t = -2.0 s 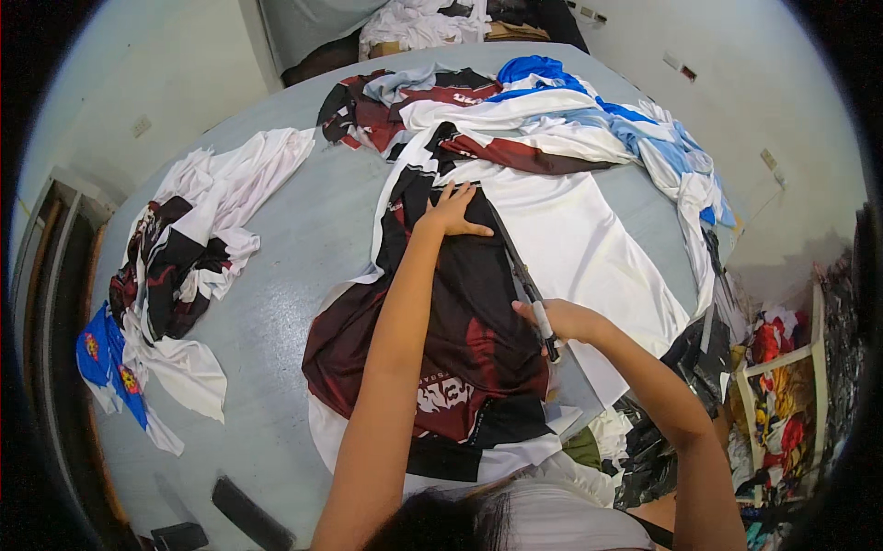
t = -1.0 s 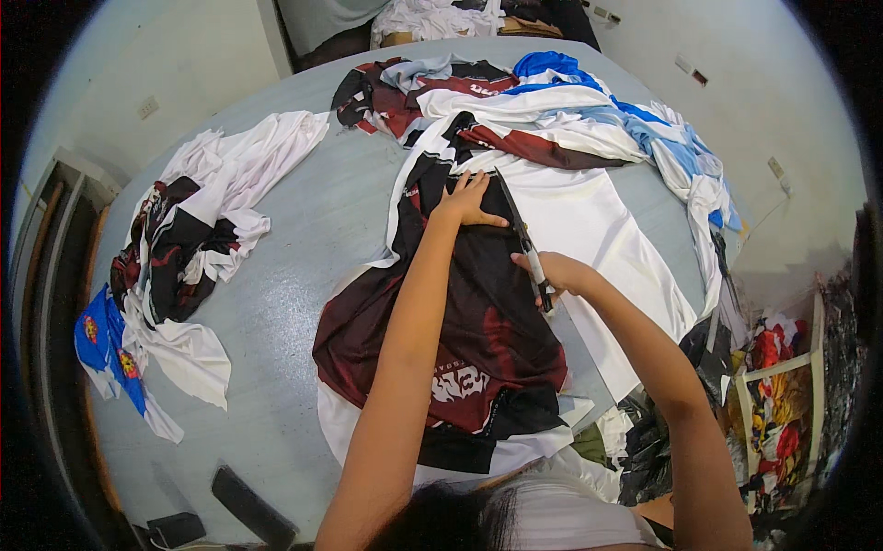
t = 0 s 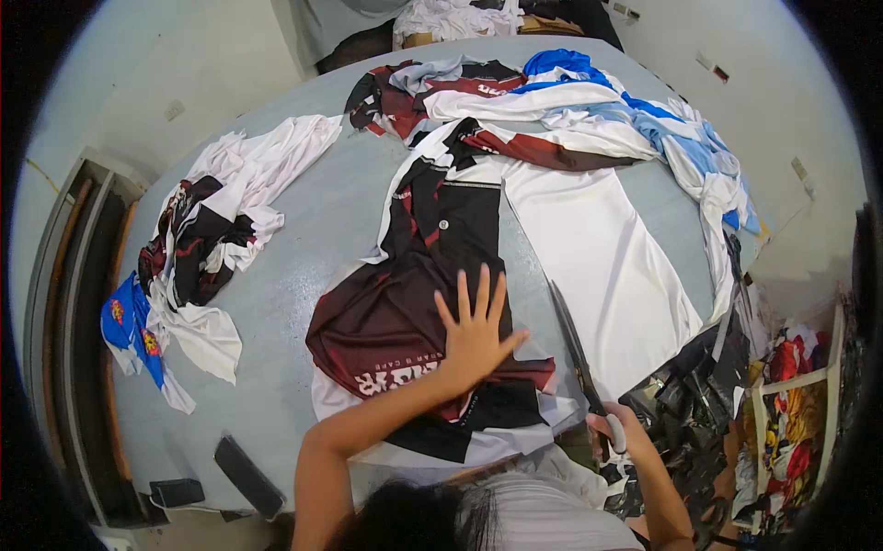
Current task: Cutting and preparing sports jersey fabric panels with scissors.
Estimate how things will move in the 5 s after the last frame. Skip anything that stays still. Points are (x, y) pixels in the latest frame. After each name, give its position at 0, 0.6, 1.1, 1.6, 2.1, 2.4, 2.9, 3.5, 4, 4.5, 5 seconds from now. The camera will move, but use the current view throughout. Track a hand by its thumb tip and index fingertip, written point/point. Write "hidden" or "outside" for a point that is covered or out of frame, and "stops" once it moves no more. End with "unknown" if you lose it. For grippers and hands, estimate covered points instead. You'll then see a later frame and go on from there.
large black tailor's scissors: (589, 388) (673, 340) (704, 354) (658, 272) (678, 244) (668, 255) (605, 228) (593, 232) (658, 273) (655, 352) (681, 373)
black and maroon printed jersey fabric with white margins: (430, 296) (392, 269) (415, 259) (399, 292) (423, 276) (443, 299) (429, 294) (424, 273) (436, 268) (440, 304) (465, 314)
left hand: (521, 322)/(499, 270) (486, 286)/(489, 258) (569, 309)/(558, 286) (391, 411)/(364, 393) (522, 323)/(496, 279) (487, 390)/(463, 371) (518, 219)/(509, 206) (482, 134)/(471, 125) (513, 351)/(506, 304) (619, 354)/(621, 317) (629, 350)/(626, 336)
right hand: (584, 412)/(592, 425) (661, 367)/(657, 380) (689, 383)/(687, 391) (656, 293)/(650, 307) (679, 260)/(672, 272) (669, 274)/(665, 290) (596, 270)/(604, 270) (592, 282)/(602, 278) (659, 300)/(649, 309) (651, 396)/(656, 395) (683, 417)/(678, 413)

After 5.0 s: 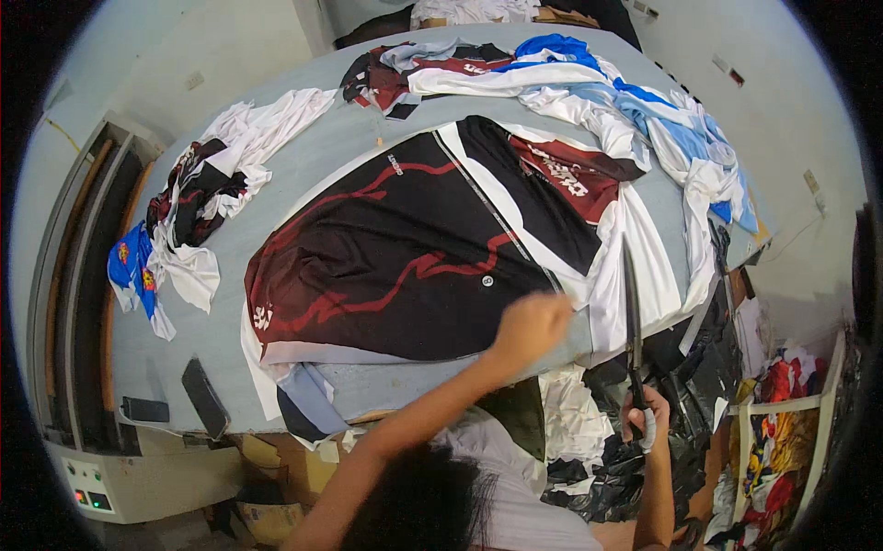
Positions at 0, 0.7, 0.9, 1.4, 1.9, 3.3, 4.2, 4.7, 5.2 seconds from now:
large black tailor's scissors: (636, 358) (629, 385) (623, 374) (617, 363) (619, 362) (605, 362) (603, 356) (590, 346) (588, 340)
black and maroon printed jersey fabric with white margins: (393, 255) (417, 250) (415, 250) (411, 252) (415, 252) (409, 253) (402, 255) (400, 258) (396, 249)
left hand: (573, 320)/(572, 307) (563, 324)/(535, 273) unknown
right hand: (631, 407)/(630, 404) (643, 439)/(648, 431) (636, 428)/(646, 419) (633, 416)/(644, 401) (632, 408)/(640, 398) (612, 404)/(633, 399) (611, 395)/(626, 396) (596, 386)/(615, 391) (595, 379)/(614, 384)

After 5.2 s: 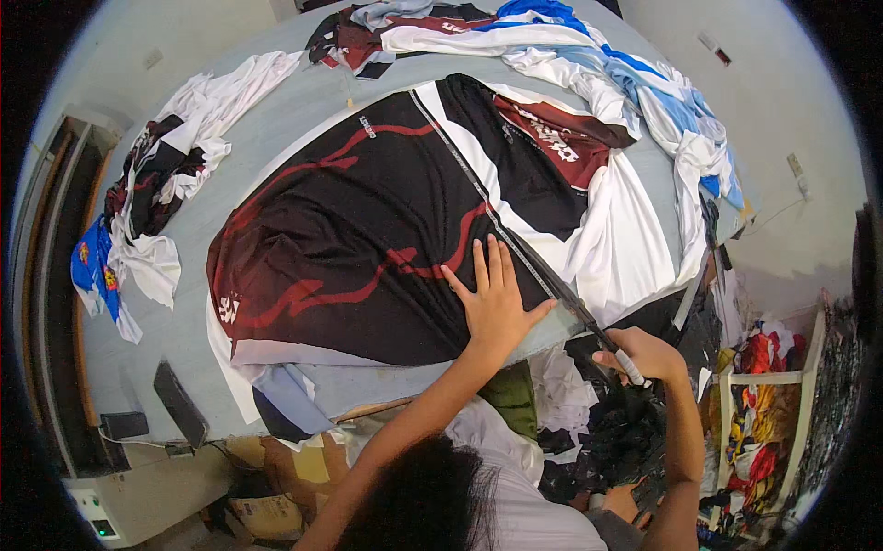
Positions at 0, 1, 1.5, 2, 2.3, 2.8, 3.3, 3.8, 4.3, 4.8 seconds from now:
large black tailor's scissors: (586, 317) (595, 339) (479, 241) (466, 262) (430, 287) (352, 333) (348, 340) stops
black and maroon printed jersey fabric with white margins: (372, 222) (363, 207) (377, 175) (302, 178) (292, 199) (294, 197) (298, 205) (304, 223) (317, 224) (289, 211)
right hand: (595, 358)/(612, 361) (641, 401)/(615, 396) (521, 274)/(501, 296) (502, 304)/(489, 321) (462, 347)/(477, 337) (415, 363)/(405, 334) (416, 255)/(416, 241) (468, 318)/(469, 310) (471, 138)/(474, 118) (496, 92)/(499, 91)

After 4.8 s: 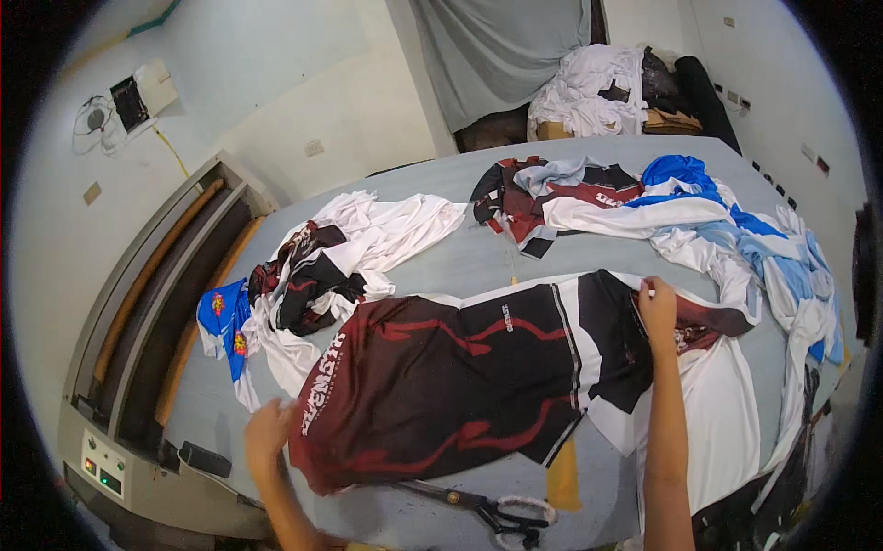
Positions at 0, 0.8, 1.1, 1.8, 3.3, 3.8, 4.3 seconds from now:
large black tailor's scissors: (472, 503) (472, 503) (472, 503) (472, 503) (475, 501) (604, 527) (683, 503)
black and maroon printed jersey fabric with white margins: (448, 383) (473, 359) (465, 370) (448, 368) (454, 376) (465, 400) (451, 399)
left hand: (299, 408)/(289, 408) (485, 269)/(475, 253) (496, 276)/(483, 255) (421, 354)/(407, 333) (341, 459)/(341, 453) (529, 472)/(535, 454) (572, 492)/(557, 489)
right hand: (644, 285)/(646, 282) (588, 255)/(589, 234) (605, 291)/(606, 273) (599, 341)/(610, 302) (516, 533)/(515, 510) outside/(620, 544) (671, 532)/(666, 529)

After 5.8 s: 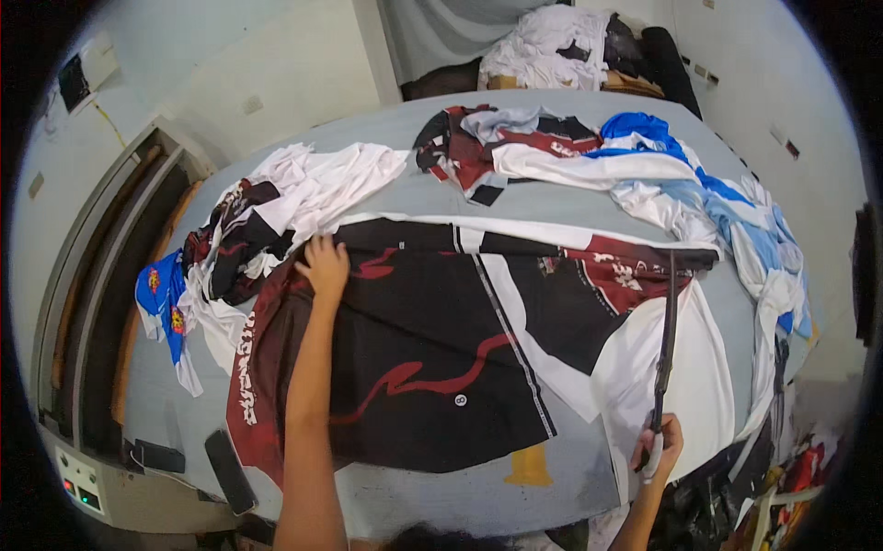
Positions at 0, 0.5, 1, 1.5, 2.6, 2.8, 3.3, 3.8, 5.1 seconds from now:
large black tailor's scissors: (662, 379) (666, 415) (654, 390) (653, 414) (616, 466) (634, 468) (619, 464) (604, 460) (611, 454)
black and maroon printed jersey fabric with white margins: (400, 351) (388, 355) (395, 356) (426, 347) (405, 368) (405, 367) (402, 375) (410, 384) (413, 370)
left hand: (351, 246)/(336, 234) (484, 480)/(506, 440) (574, 276)/(572, 258) (576, 192)/(570, 183) (567, 403)/(557, 371) (570, 411)/(555, 369) (567, 416)/(552, 368) (560, 430)/(554, 388) (566, 444)/(575, 430)
right hand: (643, 428)/(653, 426) (656, 461)/(657, 465) (642, 435)/(653, 437) (650, 446)/(645, 444) (630, 518)/(628, 512) (644, 517)/(646, 513) (646, 503)/(624, 514) (637, 503)/(620, 511) (632, 501)/(619, 502)

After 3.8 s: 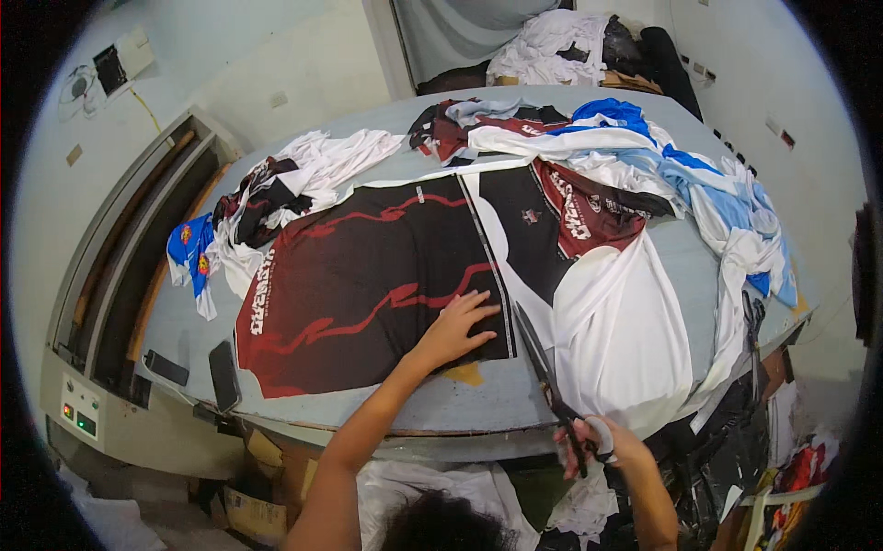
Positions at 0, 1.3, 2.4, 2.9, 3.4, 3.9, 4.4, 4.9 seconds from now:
large black tailor's scissors: (555, 397) (548, 379) (545, 375) (543, 363) (538, 348) (532, 332) (525, 315) (518, 296)
left hand: (498, 345)/(495, 307) (501, 354)/(508, 340) (503, 361)/(509, 351) (503, 363)/(509, 351) unknown
right hand: (571, 424)/(560, 440) (564, 420)/(556, 425) (547, 416)/(551, 423) (544, 399)/(548, 410) (538, 385)/(546, 396) (531, 363)/(544, 377) (528, 342)/(539, 359) (520, 321)/(534, 341)

